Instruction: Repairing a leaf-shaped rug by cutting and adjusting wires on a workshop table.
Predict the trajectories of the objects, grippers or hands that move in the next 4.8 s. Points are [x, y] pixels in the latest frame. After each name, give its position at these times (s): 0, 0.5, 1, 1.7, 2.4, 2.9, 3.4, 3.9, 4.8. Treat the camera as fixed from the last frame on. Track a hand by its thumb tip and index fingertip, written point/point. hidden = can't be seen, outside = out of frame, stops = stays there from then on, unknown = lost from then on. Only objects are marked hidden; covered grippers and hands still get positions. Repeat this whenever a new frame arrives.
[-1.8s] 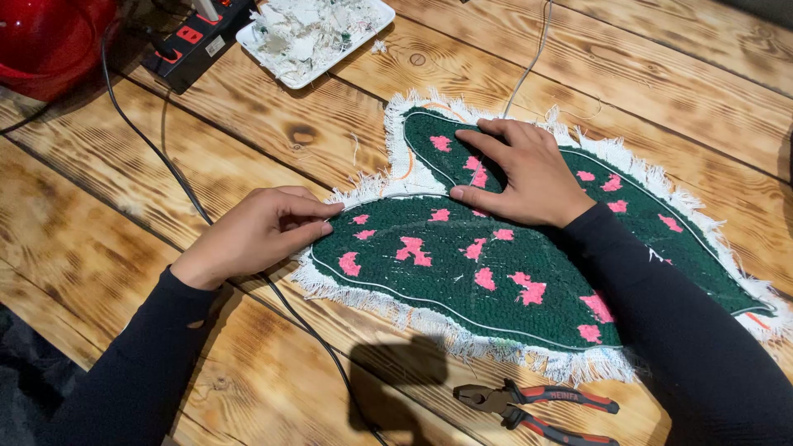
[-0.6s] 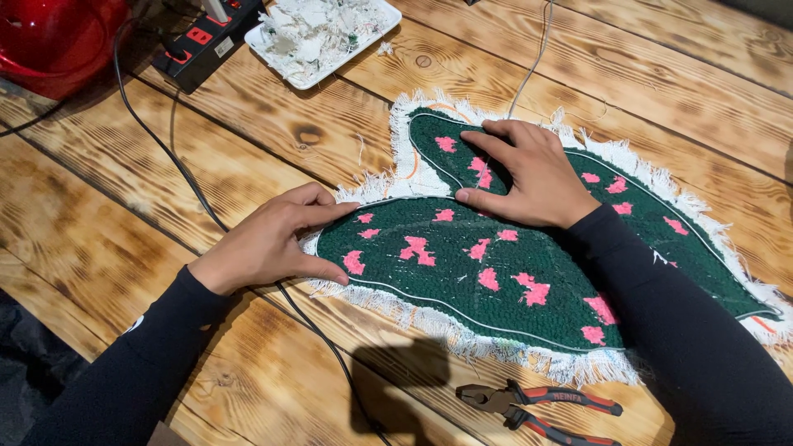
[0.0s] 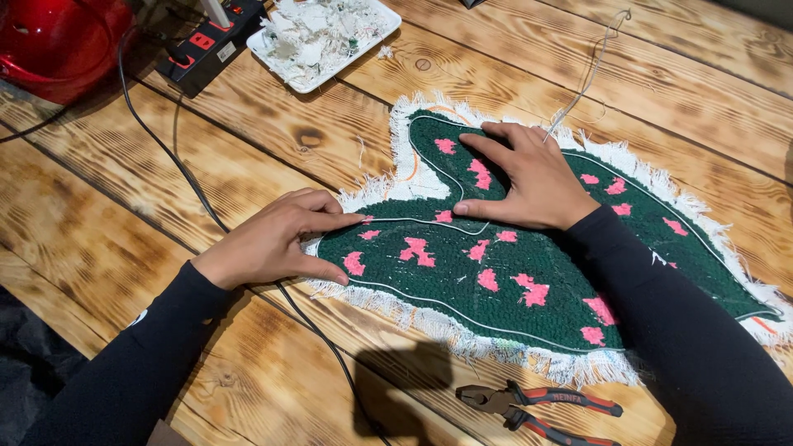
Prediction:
bent white wire: [473, 233] [463, 226] [463, 219] [460, 212] [461, 211] [459, 211] [459, 211] [462, 210] [473, 213]
left hand: [343, 286]/[365, 221] [344, 289]/[355, 213] [362, 278]/[341, 231] [362, 275]/[354, 222] [322, 237]/[330, 216] [336, 240]/[345, 230] [337, 225]/[348, 217] [425, 253]/[411, 209] [446, 258]/[438, 208]
right hand: [460, 216]/[466, 137] [465, 236]/[463, 142] [466, 227]/[466, 144] [464, 218]/[469, 146] [463, 216]/[470, 147] [463, 216]/[469, 148] [464, 216]/[469, 148] [466, 214]/[470, 148] [485, 219]/[491, 200]

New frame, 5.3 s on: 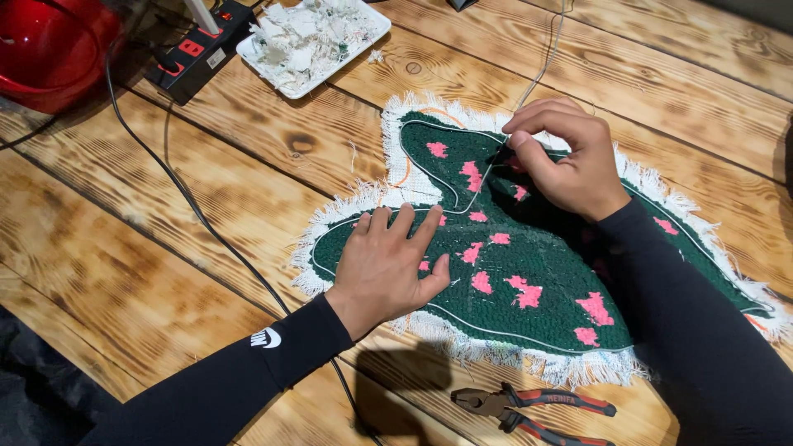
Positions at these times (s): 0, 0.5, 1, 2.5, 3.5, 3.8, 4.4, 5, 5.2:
red and black pliers: [522, 411] [522, 411] [513, 415] [479, 214] [471, 200] [462, 196] [452, 195] [524, 180] [526, 193]
bent white wire: [466, 212] [463, 213] [468, 212] [449, 217] [438, 212] [438, 212] [436, 213] [459, 210] [458, 210]
left hand: [443, 261]/[434, 207] [443, 264]/[428, 208] [446, 263]/[418, 216] [448, 268]/[413, 242] [450, 269]/[422, 212] [450, 269]/[424, 212] [451, 270]/[422, 234] [453, 269]/[425, 214] [452, 271]/[431, 214]
right hand: [518, 137]/[515, 142] [488, 290]/[502, 273] [538, 437]/[537, 390] [507, 248]/[530, 221] [512, 202]/[512, 193] [493, 189]/[502, 186] [486, 187]/[499, 179] [567, 190]/[543, 156] [551, 220]/[556, 184]

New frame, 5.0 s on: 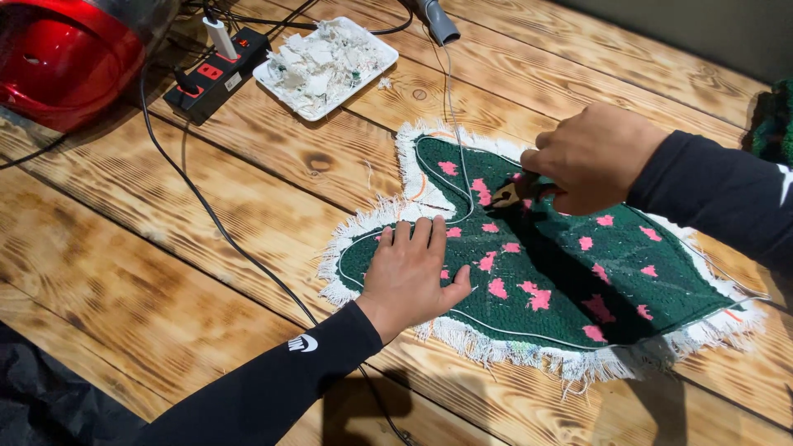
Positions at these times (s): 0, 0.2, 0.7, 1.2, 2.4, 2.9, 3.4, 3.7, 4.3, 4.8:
red and black pliers: [527, 188] [527, 200] [521, 214] [528, 214] [520, 213] [526, 210] [523, 216] [522, 217] [530, 212] [535, 214]
bent white wire: [468, 216] [468, 215] [469, 215] [473, 215] [483, 206] [484, 207] [483, 211] [484, 212] [487, 210] [493, 210]
left hand: [465, 271]/[436, 220] [464, 273]/[442, 220] [465, 270]/[442, 218] [467, 267]/[442, 222] [466, 217]/[465, 211] [460, 217]/[462, 211] [459, 221]/[460, 216] [461, 221]/[464, 217] [467, 219]/[468, 214] [475, 217]/[473, 215]
right hand: [565, 196]/[542, 167] [551, 224]/[553, 192] [530, 240]/[534, 214] [546, 239]/[535, 214] [515, 233]/[535, 240] [513, 230]/[528, 227] [521, 239]/[529, 232] [526, 239]/[528, 236] [527, 231]/[542, 234] [542, 238]/[556, 237]

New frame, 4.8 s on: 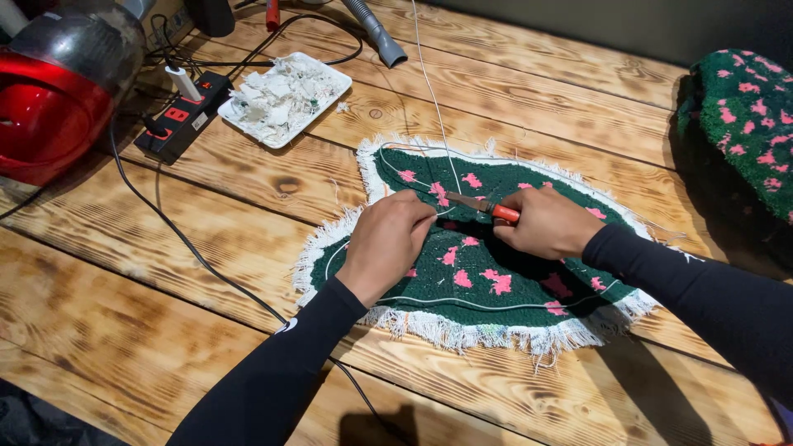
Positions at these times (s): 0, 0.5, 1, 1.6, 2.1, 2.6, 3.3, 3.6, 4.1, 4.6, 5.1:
right hand: [499, 230]/[513, 229] [501, 232]/[506, 229] [499, 229]/[510, 225] [492, 222]/[489, 218] [489, 223]/[471, 205] [486, 223]/[473, 209] [488, 222]/[472, 206] [488, 222]/[473, 206] [483, 226]/[472, 213] [482, 222]/[473, 210] [474, 224]/[465, 210]

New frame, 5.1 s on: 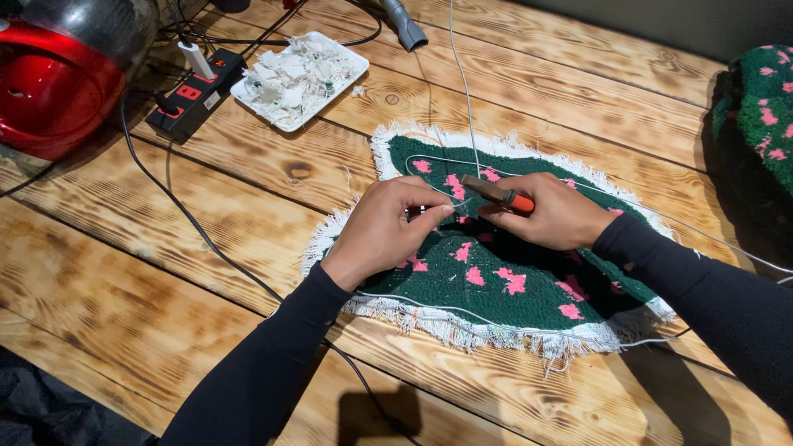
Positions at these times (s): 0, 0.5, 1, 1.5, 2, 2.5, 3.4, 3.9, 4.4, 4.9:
red and black pliers: [506, 197] [496, 204] [515, 195] [504, 192] [508, 212] [511, 192] [483, 178] [480, 181] [468, 186] [467, 184]
bent white wire: [467, 202] [461, 205] [454, 209] [456, 207] [453, 207] [453, 206] [448, 209] [442, 210] [430, 214] [431, 213]
left hand: [447, 211]/[448, 206] [440, 214]/[438, 211] [434, 218]/[429, 215] [435, 250]/[427, 197] [430, 260]/[416, 201] [435, 217]/[432, 209] [434, 217]/[430, 214] [435, 244]/[424, 204] [406, 270]/[375, 214] [441, 279]/[398, 213]
right hand: [488, 219]/[479, 204] [495, 227]/[512, 225] [514, 218]/[527, 214] [512, 210]/[517, 191] [516, 229]/[532, 214] [526, 205]/[523, 180] [507, 176]/[478, 151] [502, 180]/[487, 155] [484, 185]/[470, 164] [482, 187]/[465, 164]

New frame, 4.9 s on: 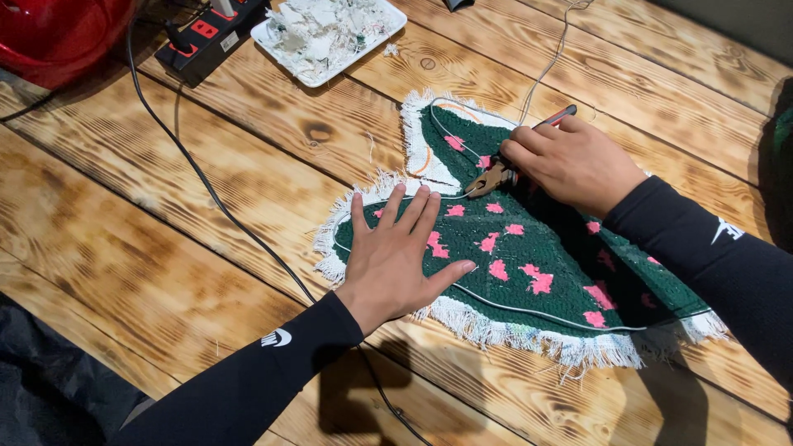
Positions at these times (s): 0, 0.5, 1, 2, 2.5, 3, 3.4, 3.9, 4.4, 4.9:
red and black pliers: [507, 168] [509, 160] [510, 164] [498, 160] [496, 162] [491, 161] [479, 159] [472, 158] [506, 148] [527, 139]
left hand: [470, 268]/[429, 191] [467, 265]/[430, 191] [467, 265]/[431, 192] [467, 265]/[431, 192] [466, 265]/[432, 194] [472, 267]/[438, 196] stops
right hand: [523, 174]/[508, 146] [537, 158]/[507, 129] [530, 169]/[517, 137] [523, 148]/[499, 125] [523, 143]/[489, 125] [502, 143]/[484, 137] [474, 139]/[464, 135] [467, 136]/[450, 133] [514, 124]/[493, 112] [553, 132]/[544, 112]

